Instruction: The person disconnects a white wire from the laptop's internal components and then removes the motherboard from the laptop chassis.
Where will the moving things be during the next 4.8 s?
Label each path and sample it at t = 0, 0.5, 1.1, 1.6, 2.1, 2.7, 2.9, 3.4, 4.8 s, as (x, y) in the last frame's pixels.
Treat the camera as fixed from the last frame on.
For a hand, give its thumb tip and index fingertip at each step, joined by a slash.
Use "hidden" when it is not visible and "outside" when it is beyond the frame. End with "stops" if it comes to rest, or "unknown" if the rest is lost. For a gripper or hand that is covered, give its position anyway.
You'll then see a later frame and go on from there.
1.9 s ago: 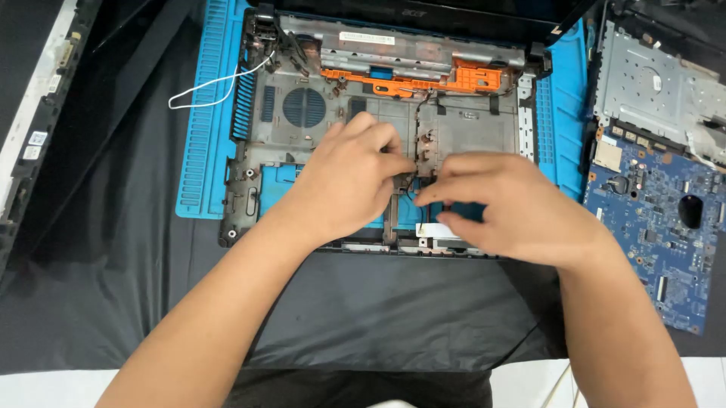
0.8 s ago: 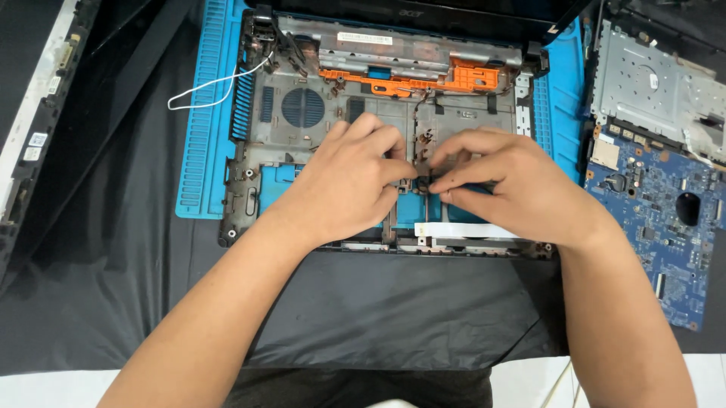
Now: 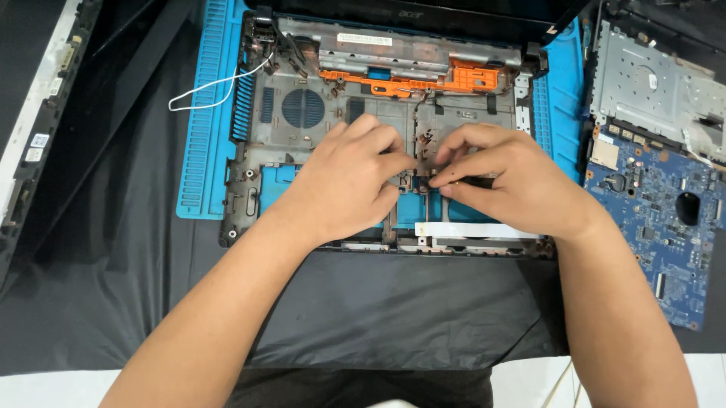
thin black wire: (417, 179) (422, 176) (421, 181) (419, 182) (420, 182) (431, 179) (433, 177) (428, 182) (417, 177)
left hand: (388, 187)/(409, 169) (393, 190)/(415, 171) (395, 193)/(412, 179) (393, 194)/(405, 184) (393, 193)/(407, 180) (394, 193)/(419, 172) (393, 193)/(419, 174) (402, 194)/(424, 179) (385, 188)/(411, 172)
right hand: (447, 194)/(432, 182) (450, 191)/(439, 180) (438, 205)/(431, 190) (433, 210)/(425, 196) (441, 207)/(434, 191) (463, 187)/(461, 173) (461, 196)/(456, 179) (476, 156)/(477, 142) (492, 170)/(494, 127)

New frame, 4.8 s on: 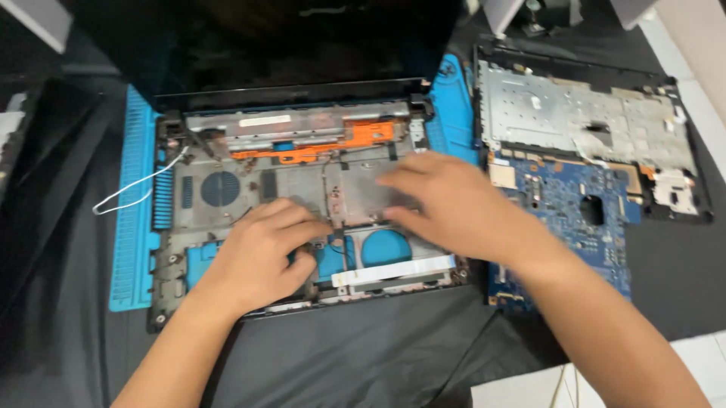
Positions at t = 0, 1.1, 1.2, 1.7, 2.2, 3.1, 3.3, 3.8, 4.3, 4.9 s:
thin white wire: (111, 197) (163, 177) (162, 184) (229, 193) (269, 205) (284, 233) (284, 238) (279, 241) (275, 240) (286, 233)
left hand: (304, 253)/(325, 234) (170, 177)/(162, 185) (179, 179)/(168, 189) (229, 222)/(231, 217) (191, 227)/(187, 200) (229, 212)/(206, 156) (235, 207)/(207, 156) (242, 201)/(208, 156) (248, 201)/(204, 157) (247, 196)/(209, 155)
right hand: (390, 217)/(381, 182) (251, 197)/(244, 180) (253, 195)/(246, 181) (252, 196)/(215, 168) (251, 196)/(277, 192) (261, 177)/(266, 177) (266, 176)/(255, 169) (267, 182)/(254, 174) (262, 178)/(250, 172) (266, 186)/(257, 177)

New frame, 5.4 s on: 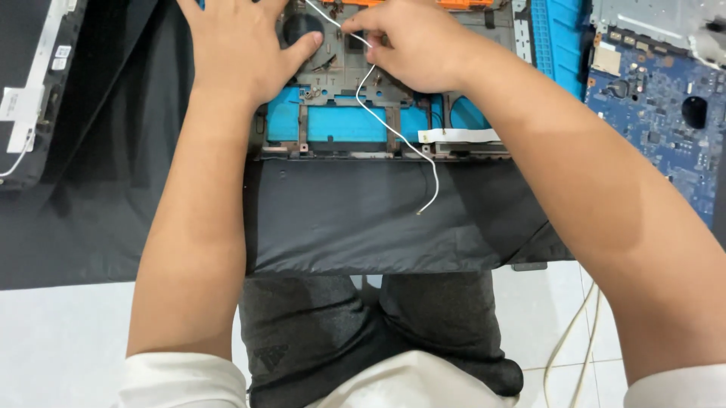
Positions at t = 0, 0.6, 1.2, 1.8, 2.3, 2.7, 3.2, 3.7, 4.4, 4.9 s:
left hand: (310, 39)/outside (317, 52)/outside (313, 50)/outside (313, 53)/outside (313, 53)/(296, 2) (314, 53)/outside stops
right hand: (370, 53)/(348, 25) (325, 34)/(315, 0) (321, 16)/(317, 12) (321, 22)/(323, 19) (324, 29)/(318, 19) (329, 27)/(327, 23) (333, 17)/(323, 10) (326, 26)/(320, 20) (318, 18)/(321, 10) (313, 16)/(321, 10)

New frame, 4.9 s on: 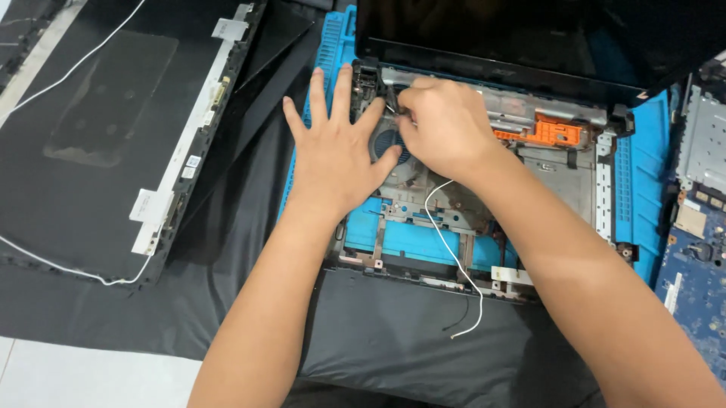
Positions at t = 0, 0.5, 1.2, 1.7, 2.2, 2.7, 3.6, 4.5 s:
thin white wire: (427, 203) (432, 180) (424, 177) (431, 174) (437, 199) (435, 200) (430, 197) (428, 196)
left hand: (396, 151)/(377, 100) (398, 151)/(376, 100) (398, 149)/(378, 97) (398, 150)/(378, 98) (397, 149)/(378, 95) (396, 151)/(391, 110) (387, 152)/(393, 123) (378, 154)/(391, 134)
right hand: (400, 122)/(408, 117) (410, 112)/(404, 109) (411, 117)/(405, 108) (405, 103)/(404, 106) (420, 137)/(415, 125) (422, 139)/(406, 124) (431, 145)/(424, 138) (433, 146)/(423, 140)

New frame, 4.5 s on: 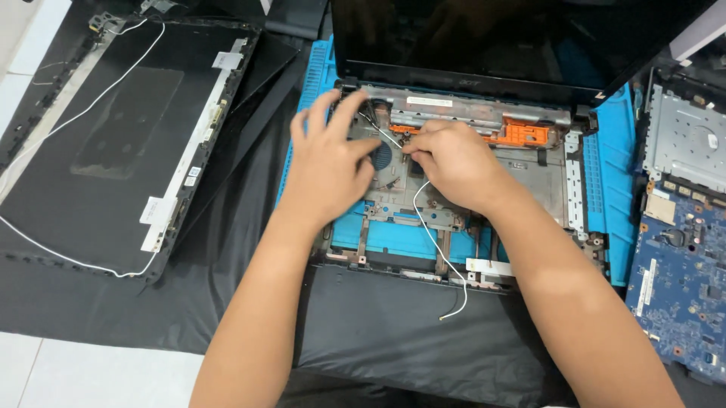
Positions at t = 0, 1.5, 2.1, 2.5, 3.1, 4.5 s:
thin white wire: (414, 201) (428, 206) (425, 205) (427, 200) (429, 206) (426, 211)
left hand: (365, 164)/(376, 145) (399, 188)/(390, 142) (394, 190)/(400, 148) (396, 192)/(399, 152) (395, 191)/(402, 152) (414, 205)/(389, 191)
right hand: (415, 154)/(407, 150) (415, 161)/(408, 150) (412, 166)/(412, 154) (414, 158)/(409, 156) (425, 160)/(428, 148) (420, 183)/(401, 175)

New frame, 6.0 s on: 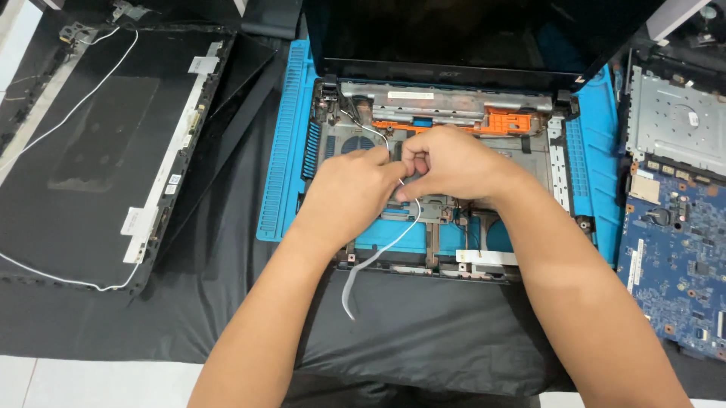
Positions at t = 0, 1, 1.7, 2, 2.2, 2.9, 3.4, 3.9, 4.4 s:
thin white wire: (419, 209) (382, 214) (417, 191) (421, 182) (417, 189) (407, 202) (406, 205) (404, 204) (388, 209)
left hand: (394, 182)/(397, 173) (388, 185)/(394, 171) (396, 208)/(370, 143) (396, 207)/(372, 139) (399, 205)/(372, 136) (403, 198)/(374, 137) (401, 198)/(374, 138) (383, 168)/(376, 144) (380, 172)/(377, 170)
right hand: (405, 203)/(417, 179) (392, 169)/(385, 156) (404, 151)/(400, 147) (409, 143)/(408, 136) (404, 152)/(402, 148) (398, 160)/(397, 154) (396, 158)/(394, 151) (396, 162)/(393, 153) (413, 159)/(392, 148)

